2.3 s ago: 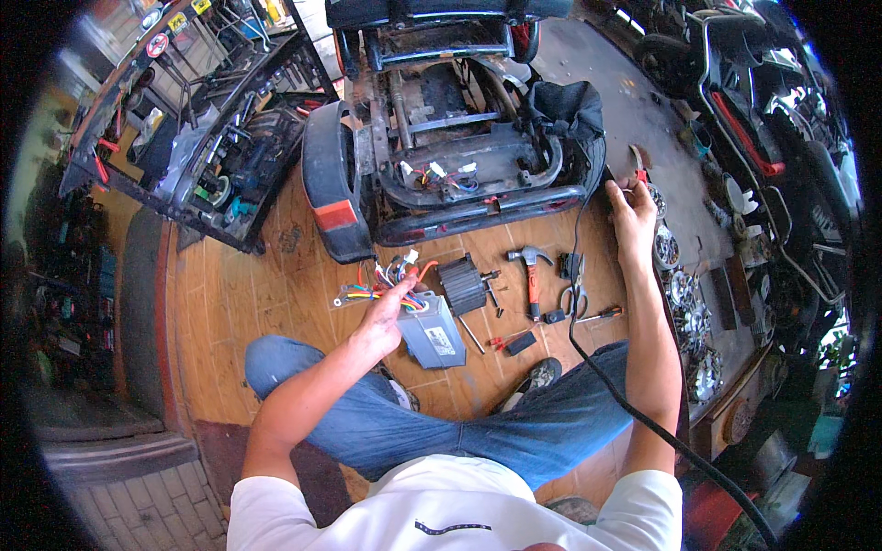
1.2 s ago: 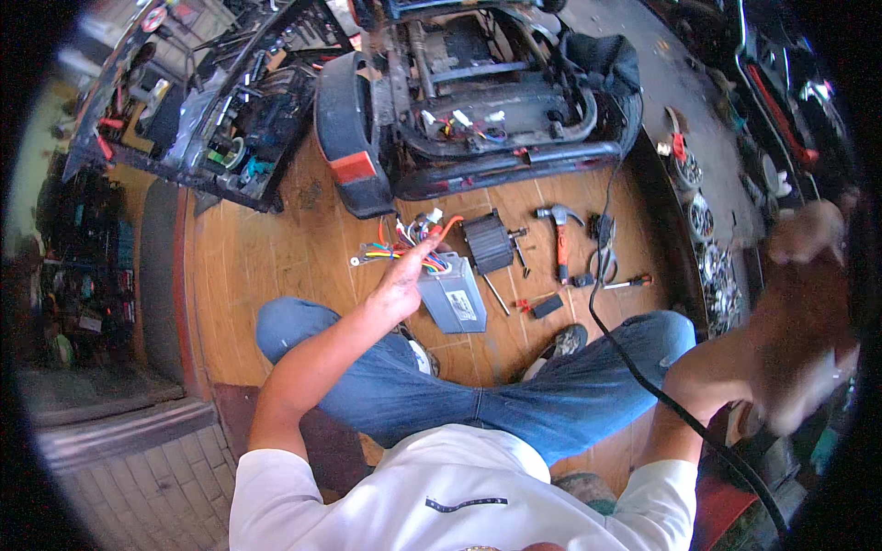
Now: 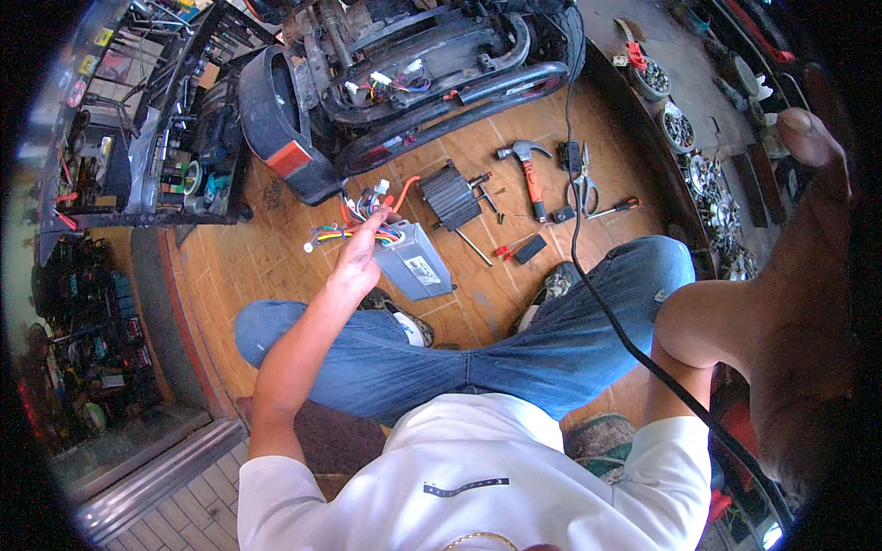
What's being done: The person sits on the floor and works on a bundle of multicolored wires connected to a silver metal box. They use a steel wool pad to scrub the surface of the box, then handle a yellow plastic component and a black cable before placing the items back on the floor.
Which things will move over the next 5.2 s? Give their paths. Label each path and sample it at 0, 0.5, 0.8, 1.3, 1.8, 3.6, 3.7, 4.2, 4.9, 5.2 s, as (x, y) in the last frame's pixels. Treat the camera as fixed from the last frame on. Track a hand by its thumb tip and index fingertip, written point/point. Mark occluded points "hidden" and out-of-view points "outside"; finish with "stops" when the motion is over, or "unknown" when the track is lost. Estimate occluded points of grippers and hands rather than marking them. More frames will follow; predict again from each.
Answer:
silver metal controller box with multicolored wires: (412, 260) (442, 258) (433, 257) (466, 248) (486, 125) (393, 213) (387, 214) (401, 213) stops
gray steel wool pad: hidden hidden hidden hidden hidden (396, 203) (386, 195) (397, 197) (392, 241) (398, 229)
left hand: (381, 206)/(392, 214) (384, 207)/(402, 211) (372, 207)/(404, 211) (395, 165)/(427, 167) (408, 62)/(464, 63) (347, 186)/(399, 174) (345, 189)/(395, 178) (358, 182)/(404, 178) (354, 179)/(409, 170) (362, 179)/(415, 172)

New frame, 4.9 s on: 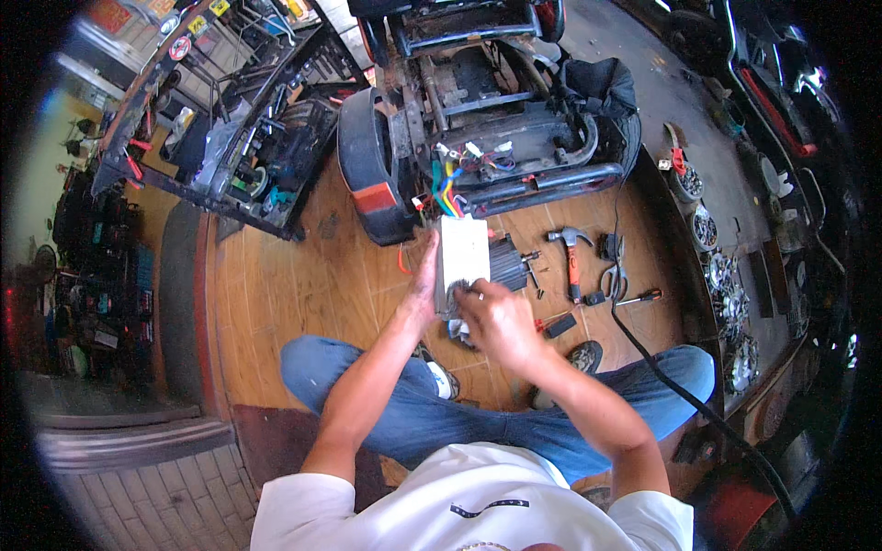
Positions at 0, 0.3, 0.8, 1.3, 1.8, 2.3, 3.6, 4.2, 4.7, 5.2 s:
silver metal controller box with multicolored wires: (463, 262) (466, 265) (468, 263) (480, 257) (513, 230) (500, 220) (463, 263) (442, 249) (454, 249) (465, 259)
gray steel wool pad: (460, 292) (467, 282) (466, 289) (502, 221) (597, 278) (579, 279) (564, 287) (655, 169) (597, 264) (505, 274)
left hand: (436, 231)/(481, 234) (441, 233)/(484, 238) (448, 230)/(488, 238) (447, 213)/(489, 219) (447, 176)/(524, 179) (445, 169)/(516, 177) (407, 227)/(463, 217) (384, 219)/(437, 206) (403, 217)/(460, 209) (412, 223)/(473, 213)
right hand: (468, 289)/(464, 280) (471, 279)/(472, 275) (474, 280)/(471, 271) (514, 231)/(515, 214) (611, 245)/(594, 241) (600, 252)/(581, 254) (578, 253)/(556, 243) (660, 170)/(669, 161) (597, 243)/(594, 234) (512, 300)/(515, 269)

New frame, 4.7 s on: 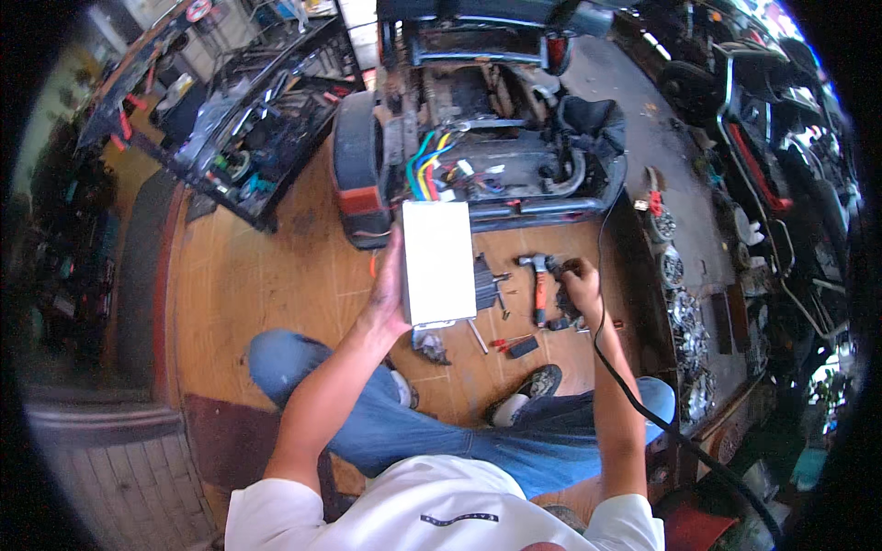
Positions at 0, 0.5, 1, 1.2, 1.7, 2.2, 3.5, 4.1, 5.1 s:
silver metal controller box with multicolored wires: (438, 262) (448, 273) (437, 267) (438, 270) (447, 298) (452, 280) (449, 294) stops
gray steel wool pad: (566, 292) (488, 292) (440, 302) (439, 287) (446, 245) (527, 285) (479, 297) (472, 284) (456, 326)
left hand: (394, 224)/(449, 224) (402, 231)/(461, 230) (418, 238)/(459, 243) (412, 238)/(457, 241) (413, 240)/(459, 246) (406, 233)/(471, 239) (435, 254)/(462, 263) (435, 249)/(459, 263) (436, 260)/(468, 273)
right hand: (568, 272)/(566, 263) (492, 317)/(498, 288) (451, 300)/(452, 293) (449, 301)/(444, 293) (459, 274)/(460, 260) (528, 290)/(528, 269) (476, 307)/(476, 292) (474, 295)/(475, 288) (468, 309)/(470, 302)

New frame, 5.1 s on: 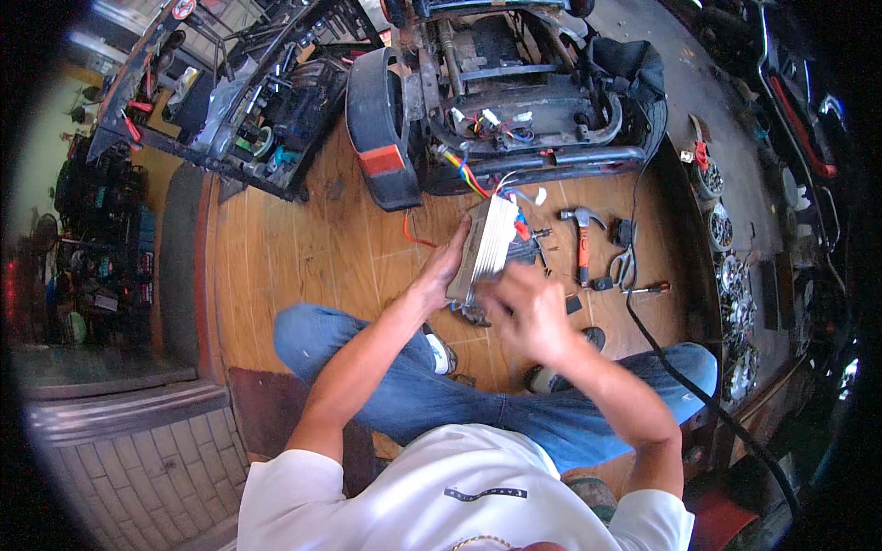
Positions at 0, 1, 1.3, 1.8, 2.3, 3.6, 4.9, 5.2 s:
silver metal controller box with multicolored wires: (484, 251) (510, 273) (522, 287) (497, 268) (494, 281) (499, 257) (481, 263) (484, 269)
gray steel wool pad: (485, 289) (619, 249) (607, 256) (540, 305) (565, 304) (500, 312) (472, 274) (495, 239)
left hand: (466, 217)/(502, 229) (486, 225)/(534, 238) (483, 228)/(536, 243) (473, 221)/(512, 228) (437, 234)/(450, 200) (466, 215)/(517, 224) (455, 222)/(500, 228) (462, 220)/(507, 228)
right hand: (498, 270)/(499, 262) (627, 238)/(625, 233) (608, 243)/(603, 238) (535, 299)/(526, 272) (551, 306)/(551, 277) (508, 329)/(511, 300) (474, 280)/(477, 272) (513, 240)/(512, 227)

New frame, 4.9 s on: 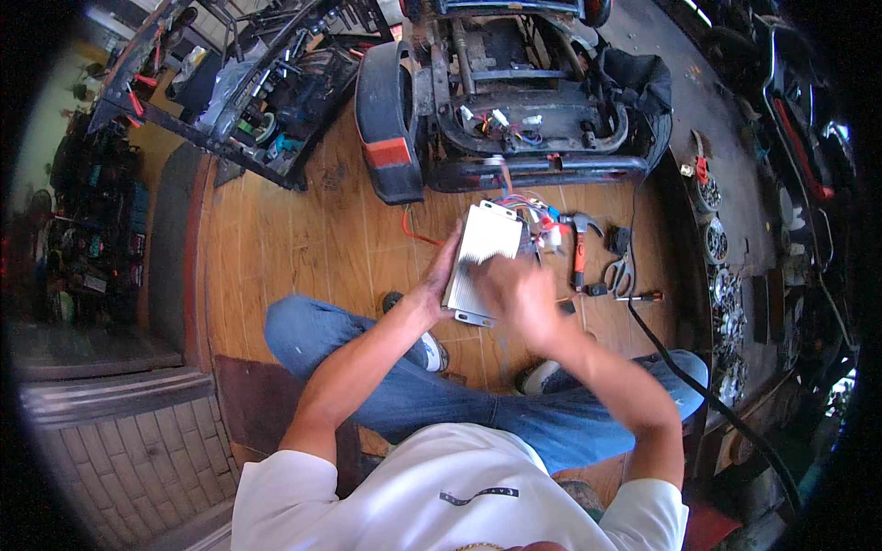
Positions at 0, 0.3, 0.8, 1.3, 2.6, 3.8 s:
silver metal controller box with multicolored wires: (482, 262) (486, 267) (502, 264) (496, 268) (491, 259) (486, 260)
gray steel wool pad: (475, 271) (499, 238) (552, 300) (528, 216) (600, 264) (525, 220)
left hand: (459, 219)/(503, 228) (467, 217)/(510, 228) (461, 205)/(526, 214) (462, 214)/(513, 225) (457, 201)/(524, 210) (455, 208)/(507, 215)
right hand: (477, 278)/(481, 270) (517, 240)/(516, 227) (550, 318)/(557, 287) (520, 247)/(519, 237) (603, 261)/(607, 246) (537, 225)/(539, 210)

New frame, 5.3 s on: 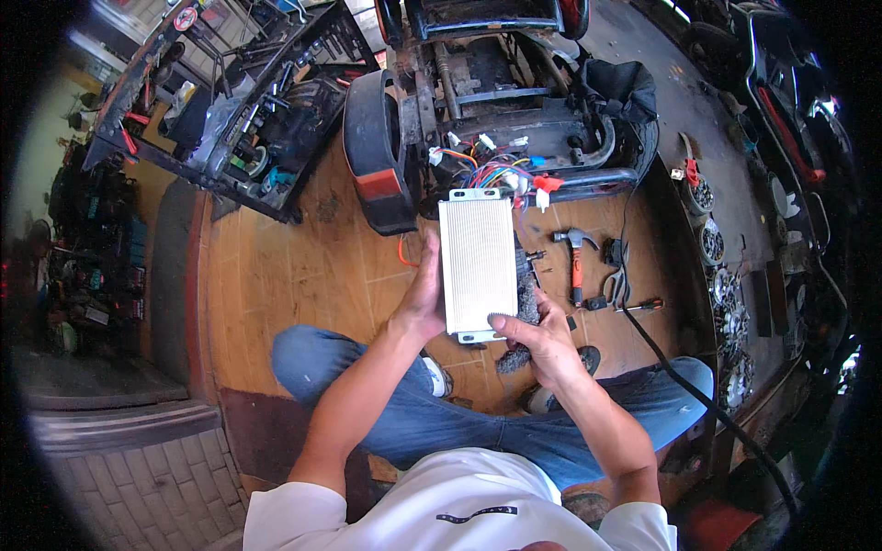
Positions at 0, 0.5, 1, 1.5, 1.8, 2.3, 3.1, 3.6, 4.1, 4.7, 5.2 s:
silver metal controller box with multicolored wires: (478, 266) (472, 267) (483, 276) (487, 287) (486, 285) (507, 318) (490, 285) (499, 300) (493, 289) (501, 301) (494, 300)
gray steel wool pad: (522, 317) (493, 332) (496, 336) (491, 318) (488, 329) (602, 264) (510, 338) (510, 255) (569, 265) (551, 333) (511, 310)
left hand: (422, 225)/(491, 227) (439, 233)/(488, 238) (453, 243)/(498, 256) (464, 258)/(502, 276) (463, 258)/(501, 275) (478, 277)/(530, 301) (461, 256)/(499, 265) (477, 265)/(509, 282) (461, 256)/(508, 268) (463, 259)/(520, 266) (460, 255)/(508, 262)
right hand: (497, 322)/(506, 290) (477, 355)/(508, 290) (499, 350)/(504, 327) (497, 310)/(494, 300) (494, 319)/(492, 308) (604, 250)/(605, 239) (505, 337)/(503, 316) (501, 285)/(503, 281) (560, 262)/(561, 247) (548, 334)/(548, 305) (509, 304)/(508, 286)

